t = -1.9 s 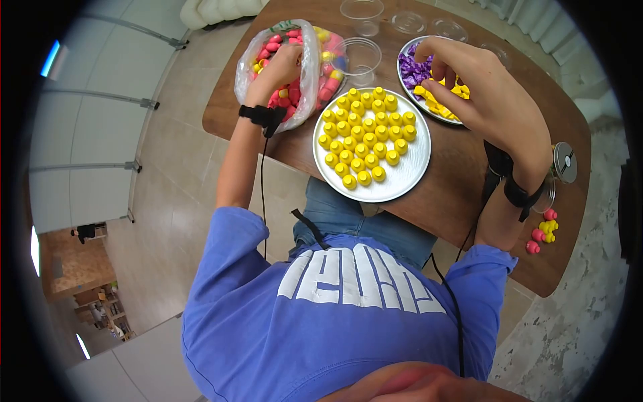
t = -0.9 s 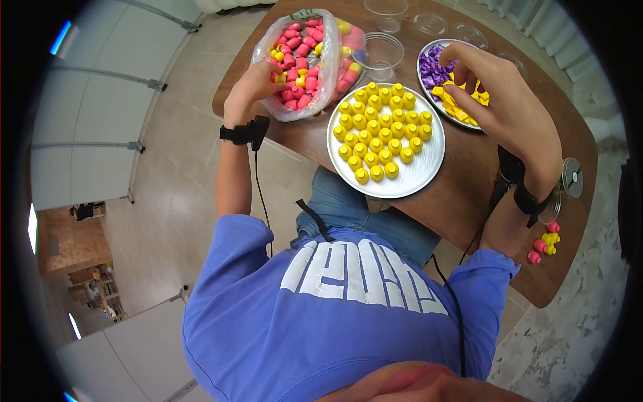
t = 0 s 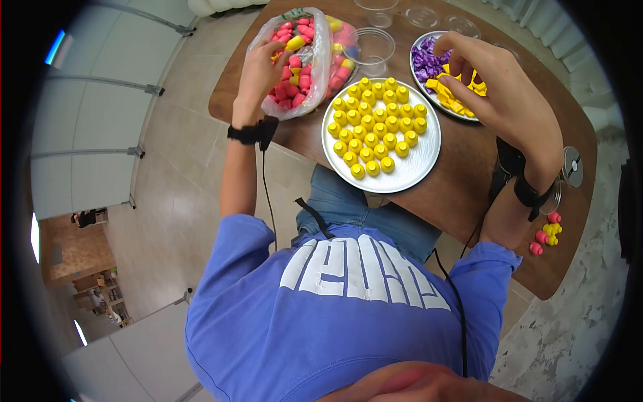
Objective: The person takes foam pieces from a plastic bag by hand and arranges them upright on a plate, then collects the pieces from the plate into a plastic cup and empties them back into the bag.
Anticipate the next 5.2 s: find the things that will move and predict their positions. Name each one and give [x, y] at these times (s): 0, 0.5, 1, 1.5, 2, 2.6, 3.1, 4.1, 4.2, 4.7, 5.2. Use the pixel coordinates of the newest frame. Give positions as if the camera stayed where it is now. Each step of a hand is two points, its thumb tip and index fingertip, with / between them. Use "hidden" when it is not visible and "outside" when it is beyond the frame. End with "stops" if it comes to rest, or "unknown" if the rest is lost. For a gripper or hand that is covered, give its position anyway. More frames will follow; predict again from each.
yellow foam piece: [295, 43] [312, 125] [336, 133] [329, 130] [341, 137] stops
yellow foam piece: hidden hidden hidden hidden hidden [311, 57] [313, 113] [345, 133] stops
left hand: [293, 53]/[286, 46] [300, 132]/[300, 120] [327, 138]/[325, 125] [322, 134]/[320, 123] [308, 114]/[306, 104] [310, 63]/[309, 53] [312, 122]/[310, 102] [359, 146]/[355, 120] [361, 145]/[355, 119] [363, 143]/[355, 118] [366, 143]/[358, 119]
right hand: [449, 78]/[438, 46] [440, 82]/[434, 56] [438, 83]/[431, 57] [440, 82]/[434, 58] [444, 85]/[438, 57] [451, 81]/[441, 52] [444, 88]/[446, 63] [385, 125]/[373, 106] stops

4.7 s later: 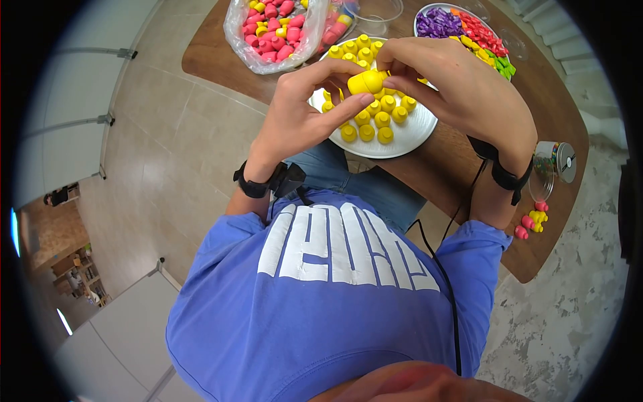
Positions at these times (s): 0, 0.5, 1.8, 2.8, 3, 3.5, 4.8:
yellow foam piece: [367, 82] [371, 83] [320, 80] [336, 86] stops
yellow foam piece: hidden hidden hidden outside [299, 0] [322, 59] [336, 73]
left hand: [368, 100]/[360, 72] [371, 101]/[363, 73] [322, 88]/[318, 68] [302, 7]/outside [297, 8]/outside [318, 68]/[315, 54] [313, 12]/[322, 1]
right hand: [397, 83]/[388, 62] [400, 84]/[391, 63] [400, 79]/[390, 52] [441, 65]/[439, 37] [439, 64]/[437, 35] [434, 67]/[428, 38] [460, 58]/[460, 29]

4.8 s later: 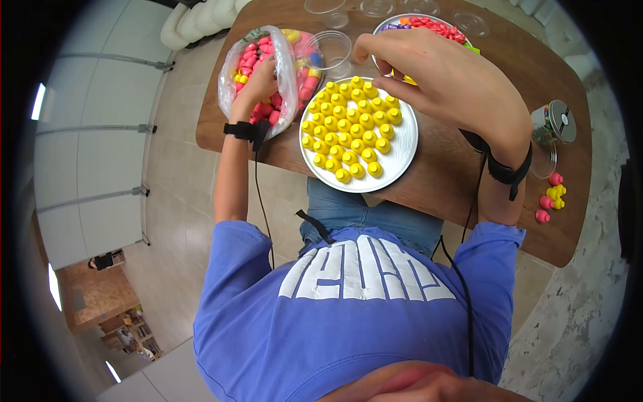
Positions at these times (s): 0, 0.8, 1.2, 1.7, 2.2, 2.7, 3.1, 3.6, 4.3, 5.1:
yellow foam piece: hidden [264, 76] [295, 112] [307, 120] stops
yellow foam piece: hidden hidden hidden hidden hidden hidden hidden [256, 60] [320, 114] [337, 90]
yellow foam piece: hidden hidden hidden hidden hidden hidden hidden [247, 72] [297, 109] [287, 113]
left hand: [286, 73]/[289, 60] [267, 83]/[262, 70] [293, 120]/[292, 105] [296, 123]/[303, 110] [280, 45]/[278, 37] [286, 44]/[286, 37] [274, 62]/[277, 52] [251, 52]/[262, 59] [319, 103]/[327, 95] [296, 112]/[300, 100]
right hand: [380, 81]/[367, 55] [379, 84]/[360, 59] [375, 89]/[355, 68] [377, 89]/[356, 66] [382, 79]/[364, 52] [384, 79]/[365, 47] [386, 80]/[368, 50] [385, 84]/[371, 52] [333, 114]/[320, 88] [342, 94]/[340, 84]

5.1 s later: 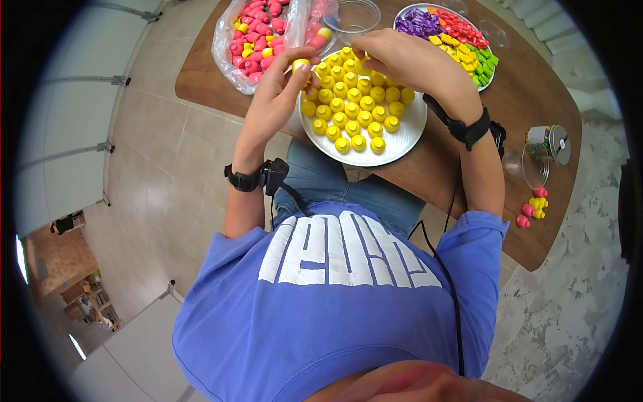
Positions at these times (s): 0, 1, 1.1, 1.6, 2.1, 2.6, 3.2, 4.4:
yellow foam piece: [300, 67] [316, 77] [326, 78] [360, 87] [409, 57] [402, 71] [396, 75] hidden
left hand: [313, 67]/[317, 56] [324, 85]/[318, 67] [332, 88]/[323, 63] [366, 99]/[354, 55] [311, 83]/[307, 62] [305, 88]/[301, 73] [279, 82]/[285, 87] [293, 96]/[291, 111]
right hand: [365, 61]/[365, 51] [365, 64]/[359, 49] [358, 76]/[349, 58] [362, 90]/[351, 73] [413, 54]/[416, 47] [405, 68]/[407, 62] [448, 24]/[451, 17] [603, 275]/[604, 280]

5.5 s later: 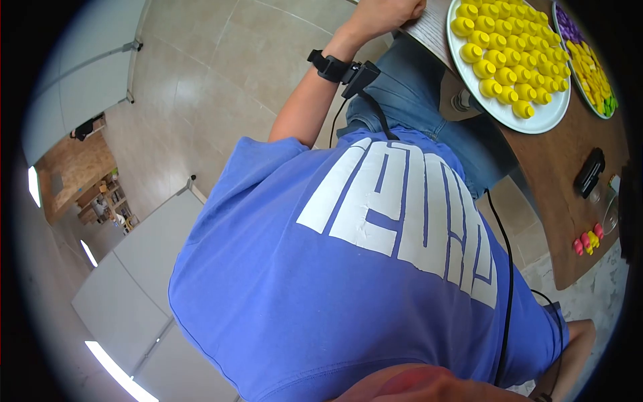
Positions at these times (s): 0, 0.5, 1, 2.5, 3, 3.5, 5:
right hand: outside outside outside [503, 392]/[505, 391] [495, 388]/[497, 386] [494, 385]/[495, 383] [510, 356]/[513, 349]

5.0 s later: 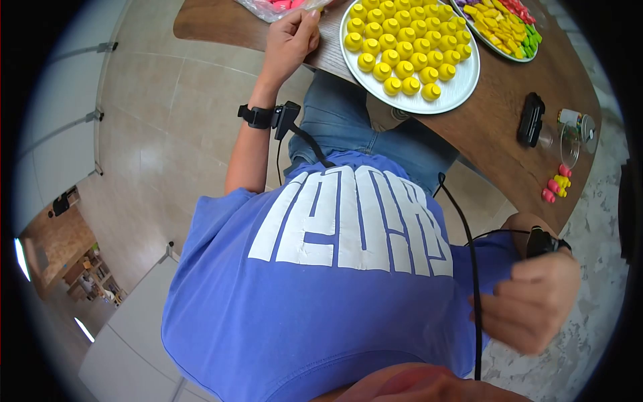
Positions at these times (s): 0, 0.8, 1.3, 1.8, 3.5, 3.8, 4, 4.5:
right hand: [490, 319]/[489, 311] [435, 35]/[408, 54] [382, 165]/[383, 157] [399, 143]/[401, 140] [586, 310]/[589, 307] unknown

